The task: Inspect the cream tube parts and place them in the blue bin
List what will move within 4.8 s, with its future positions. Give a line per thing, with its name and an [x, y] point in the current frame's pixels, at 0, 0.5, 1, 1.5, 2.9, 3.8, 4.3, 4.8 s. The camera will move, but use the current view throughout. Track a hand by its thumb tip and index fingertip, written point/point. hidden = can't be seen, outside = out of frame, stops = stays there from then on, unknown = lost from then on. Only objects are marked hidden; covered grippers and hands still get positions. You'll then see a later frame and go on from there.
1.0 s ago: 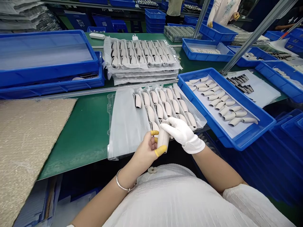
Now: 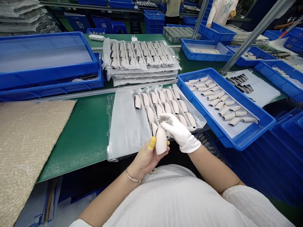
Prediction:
cream curved tube part: [161, 140] [163, 142] [154, 133] [155, 134] [147, 131] [152, 133] [159, 138] [182, 117]
white foam liner sheet: [126, 123] [126, 123] [126, 123] [126, 123] [126, 123] [126, 123] [126, 123] [141, 118]
left hand: [155, 137]/[165, 140] [159, 137]/[164, 139] [149, 131]/[159, 135] [149, 131]/[158, 135] [141, 130]/[152, 128] [144, 131]/[158, 133] [149, 133]/[168, 139] [154, 105]/[162, 103]
right hand: [160, 124]/[159, 117] [159, 125]/[164, 108] [159, 132]/[167, 109] [158, 141]/[164, 110] [158, 129]/[157, 128] [170, 121]/[162, 119] [167, 120]/[164, 123] [188, 105]/[185, 109]

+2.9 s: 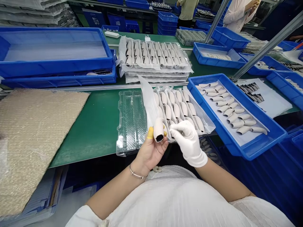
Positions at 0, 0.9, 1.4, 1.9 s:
cream curved tube part: [159, 129] [164, 132] [172, 138] [196, 119]
white foam liner sheet: [149, 104] [149, 104] [149, 104] [153, 116]
left hand: [152, 128]/[163, 127] [157, 129]/[171, 132] [164, 132]/[181, 139] [168, 104]/[176, 104]
right hand: [171, 129]/[170, 127] [184, 122]/[175, 120] [183, 121]/[177, 123] [204, 108]/[199, 111]

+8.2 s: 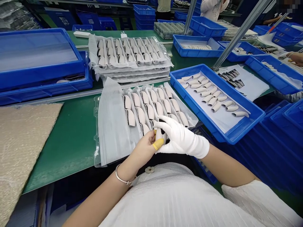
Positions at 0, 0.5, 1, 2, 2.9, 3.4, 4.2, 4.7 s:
cream curved tube part: [160, 136] [158, 136] [161, 140] [161, 136] [160, 135] [157, 135] [159, 136] [148, 140]
left hand: [167, 137]/[164, 137] [154, 132]/[162, 141] [156, 136]/[165, 138] [160, 133]/[160, 133] [159, 135]/[160, 133] [151, 133]/[163, 137] [154, 131]/[162, 134] [143, 133]/[156, 140]
right hand: [156, 150]/[154, 125] [156, 157]/[156, 125] [161, 122]/[162, 114] [161, 123]/[161, 120] [160, 118]/[160, 125] [162, 118]/[159, 123] [158, 120]/[160, 126] [153, 126]/[149, 127]

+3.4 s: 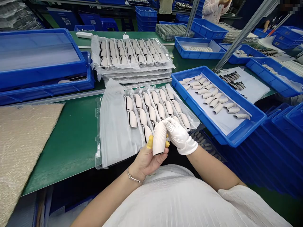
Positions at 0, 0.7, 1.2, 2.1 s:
cream curved tube part: [160, 137] [162, 138] [152, 142] [136, 140]
left hand: [154, 135]/[165, 139] [157, 133]/[165, 136] [146, 135]/[159, 143] [135, 159]/[134, 157]
right hand: [166, 120]/[162, 125] [161, 122]/[163, 127] [157, 128]/[152, 129] [128, 136]/[133, 131]

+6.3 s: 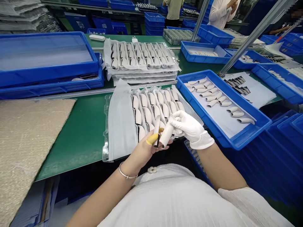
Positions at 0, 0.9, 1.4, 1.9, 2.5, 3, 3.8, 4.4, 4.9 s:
left hand: [159, 132]/[165, 130] [166, 136]/[171, 137] [166, 135]/[171, 139] [153, 133]/[169, 137] [156, 133]/[170, 137] [161, 130]/[164, 136] [169, 139]/[164, 139] [157, 131]/[169, 140] [159, 133]/[169, 137]
right hand: [171, 120]/[172, 118] [168, 124]/[170, 124] [167, 119]/[169, 127] [169, 119]/[165, 124] [174, 112]/[170, 118] [159, 150]/[158, 121] [158, 156]/[155, 125] [162, 160]/[160, 124] [163, 136]/[162, 121]

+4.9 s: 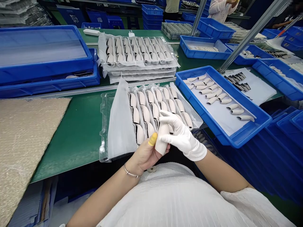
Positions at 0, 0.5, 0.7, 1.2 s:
right hand: [160, 136]/[160, 120] [159, 144]/[164, 113] [164, 124]/[165, 116] [160, 129]/[163, 125]

